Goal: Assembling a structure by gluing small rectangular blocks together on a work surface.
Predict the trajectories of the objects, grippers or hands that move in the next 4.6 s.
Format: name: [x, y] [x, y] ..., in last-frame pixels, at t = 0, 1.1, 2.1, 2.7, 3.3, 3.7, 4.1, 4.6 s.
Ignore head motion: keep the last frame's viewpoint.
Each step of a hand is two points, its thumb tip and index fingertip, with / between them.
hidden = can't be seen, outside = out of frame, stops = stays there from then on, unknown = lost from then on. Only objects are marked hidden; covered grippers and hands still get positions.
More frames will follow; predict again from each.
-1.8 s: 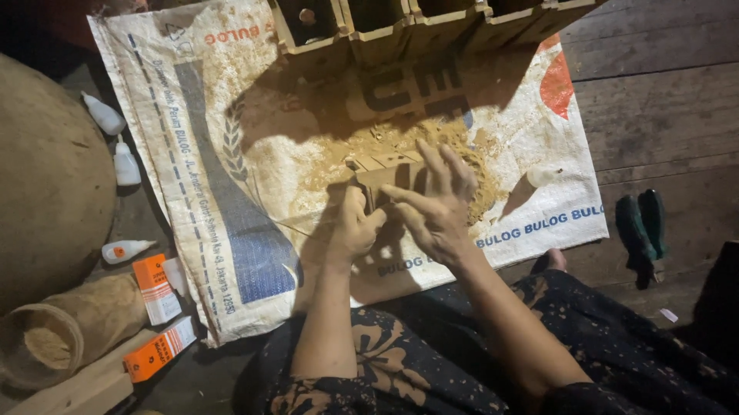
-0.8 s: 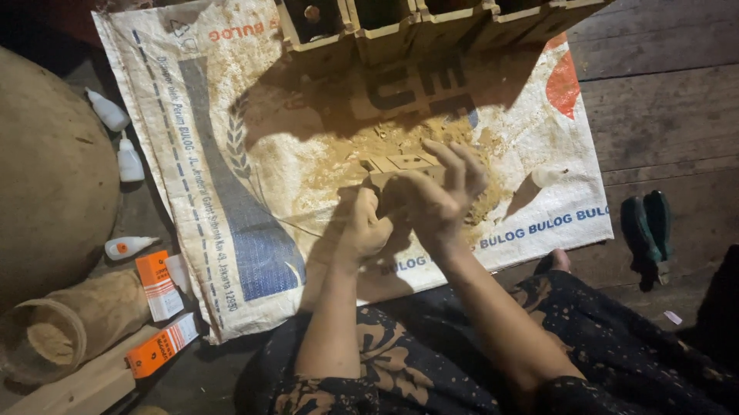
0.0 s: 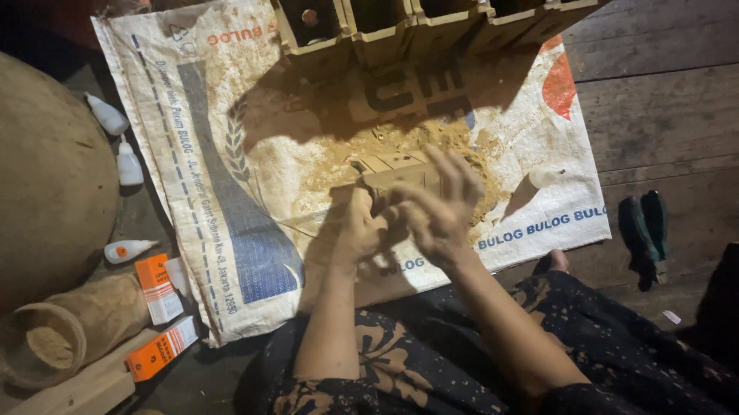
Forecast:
small grooved wooden box: [400, 182] [393, 183] [376, 171] [396, 223] [459, 258] [440, 251] [455, 269] [419, 253]
left hand: [406, 217]/[390, 196] [389, 231]/[391, 175] [362, 215]/[349, 195] [398, 247]/[379, 214] [464, 285]/[440, 250] [432, 297]/[414, 271] [467, 294]/[441, 262] [412, 296]/[395, 279]
right hand: [401, 202]/[394, 184] [376, 180]/[374, 176] [448, 168]/[449, 166] [473, 195]/[479, 186] [536, 240]/[537, 230] [522, 243]/[522, 226] [501, 249]/[499, 229] [483, 244]/[483, 222]

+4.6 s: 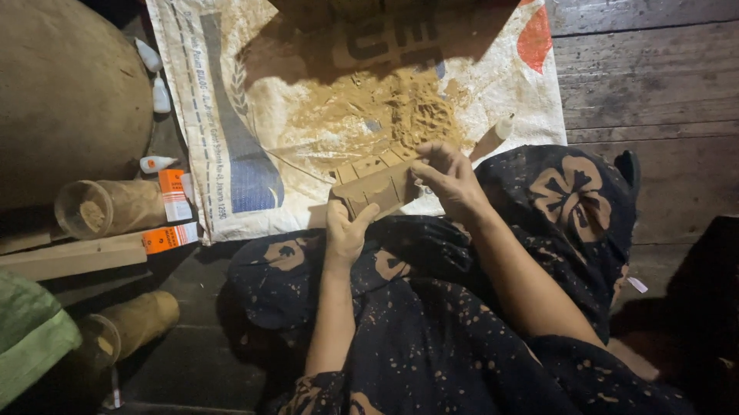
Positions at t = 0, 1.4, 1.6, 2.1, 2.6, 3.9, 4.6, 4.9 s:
left hand: [364, 220]/[352, 204] [381, 202]/[364, 206] [382, 203]/[364, 210] [378, 202]/[363, 208] [379, 205]/[365, 208] [376, 198]/[358, 204] [375, 204]/[362, 208] [380, 203]/[360, 212]
right hand: [410, 166]/[416, 151] [406, 177]/[416, 159] [404, 175]/[413, 157] [408, 174]/[418, 152] [407, 172]/[416, 148] [392, 185]/[387, 179] [391, 191]/[387, 182] [432, 165]/[432, 161]

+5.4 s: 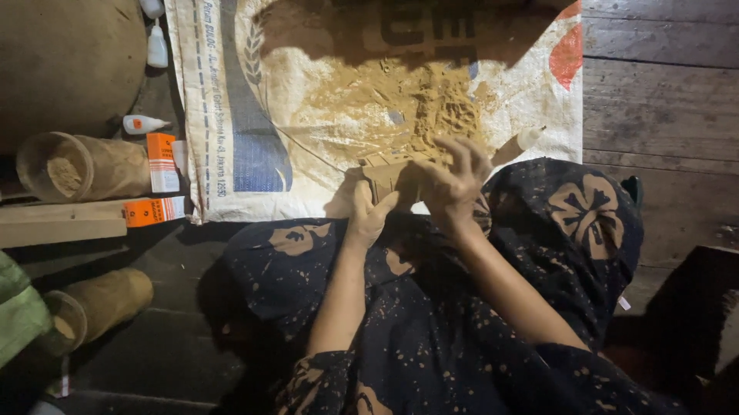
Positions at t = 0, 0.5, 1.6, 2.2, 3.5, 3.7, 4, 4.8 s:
left hand: [400, 189]/[380, 198] [389, 201]/[376, 196] [400, 194]/[385, 193] [392, 195]/[373, 202] [380, 205]/[374, 198] [383, 200]/[375, 195] [394, 187]/[386, 173] [403, 191]/[385, 196]
right hand: [413, 158]/[421, 164] [387, 193]/[390, 167] [408, 187]/[408, 164] [452, 151]/[455, 151] [385, 189]/[383, 172] [379, 195]/[375, 172] [375, 198]/[369, 177] [424, 162]/[437, 145]

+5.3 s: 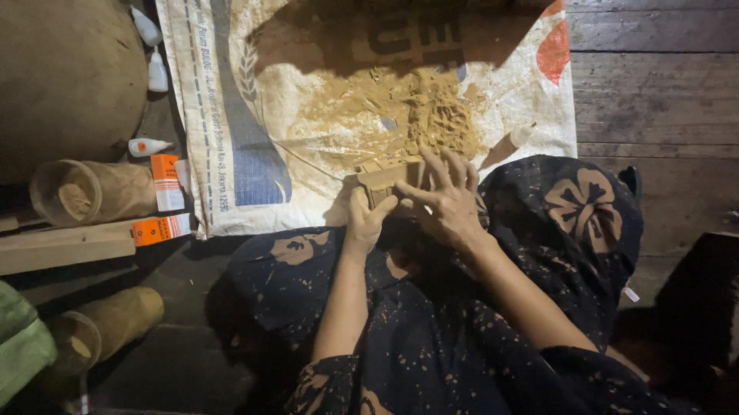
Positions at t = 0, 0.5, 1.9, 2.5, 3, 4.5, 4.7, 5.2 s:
small grooved wooden box: [393, 182] [398, 184] [389, 173] [388, 172] [390, 173] [409, 180] stops
small white glue bottle: [522, 135] [521, 140] [418, 205] [415, 202] [422, 200] [387, 193] stops
left hand: [394, 196]/[379, 199] [402, 196]/[387, 191] [388, 196]/[372, 172] [377, 203]/[362, 185] [394, 204]/[375, 188] [404, 195]/[403, 187] [406, 197]/[405, 187] [411, 199]/[405, 192]
right hand: [401, 200]/[397, 185] [501, 153]/[536, 141] [422, 216]/[422, 207] [413, 213]/[416, 200] [430, 208]/[424, 195] [400, 202]/[396, 190] stops

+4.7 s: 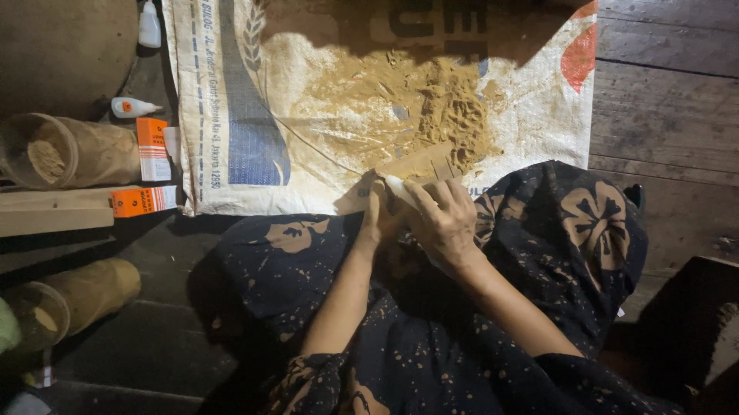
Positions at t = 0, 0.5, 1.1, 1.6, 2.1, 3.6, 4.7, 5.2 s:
small white glue bottle: [400, 189] [398, 190] [400, 188] [402, 186] [416, 185] [447, 176] [462, 172] [485, 153]
left hand: [411, 193]/[410, 182] [414, 194]/[407, 186] [422, 205]/[398, 178] [426, 209]/[400, 175] [424, 215]/[405, 188] stops
right hand: [408, 200]/[408, 188] [407, 201]/[405, 189] [407, 199]/[408, 187] [409, 200]/[411, 189] [424, 195]/[423, 186] [453, 183]/[455, 181] [463, 183]/[467, 177] [476, 163]/[491, 158]

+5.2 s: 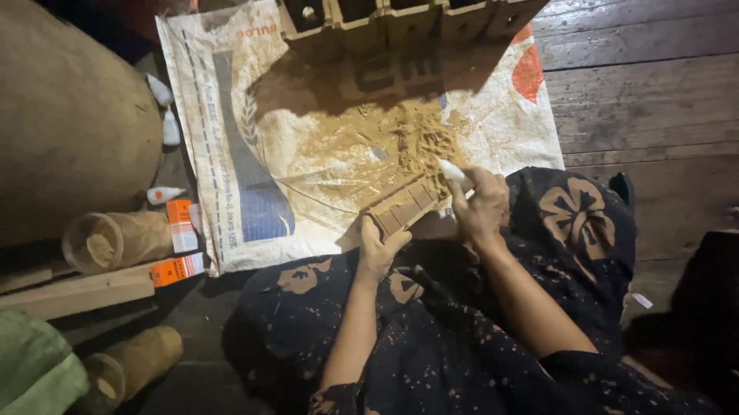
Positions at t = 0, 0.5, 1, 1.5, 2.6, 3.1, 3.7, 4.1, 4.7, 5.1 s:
small grooved wooden box: [402, 206] [335, 170] [328, 188] [352, 193] [365, 208] [378, 211] [354, 194] [294, 154] [326, 148] [348, 150]
small white glue bottle: [454, 173] [476, 161] [491, 143] [486, 140] stops
left hand: [412, 237]/[392, 212] [361, 191]/[343, 180] [353, 212]/[316, 189] [367, 225]/[331, 191] [333, 221]/[339, 201] [318, 216]/[336, 234] [379, 225]/[349, 195] [321, 177]/[294, 164] [340, 175]/[324, 161] [356, 174]/[339, 164]
right hand: [450, 183]/[462, 176] [465, 168]/[478, 161] [494, 148]/[499, 139] [450, 170]/[454, 150] [394, 217]/[402, 205] [426, 178]/[414, 198] [402, 185]/[397, 174] [359, 184]/[362, 157] [413, 152]/[415, 131] [417, 153]/[418, 152]

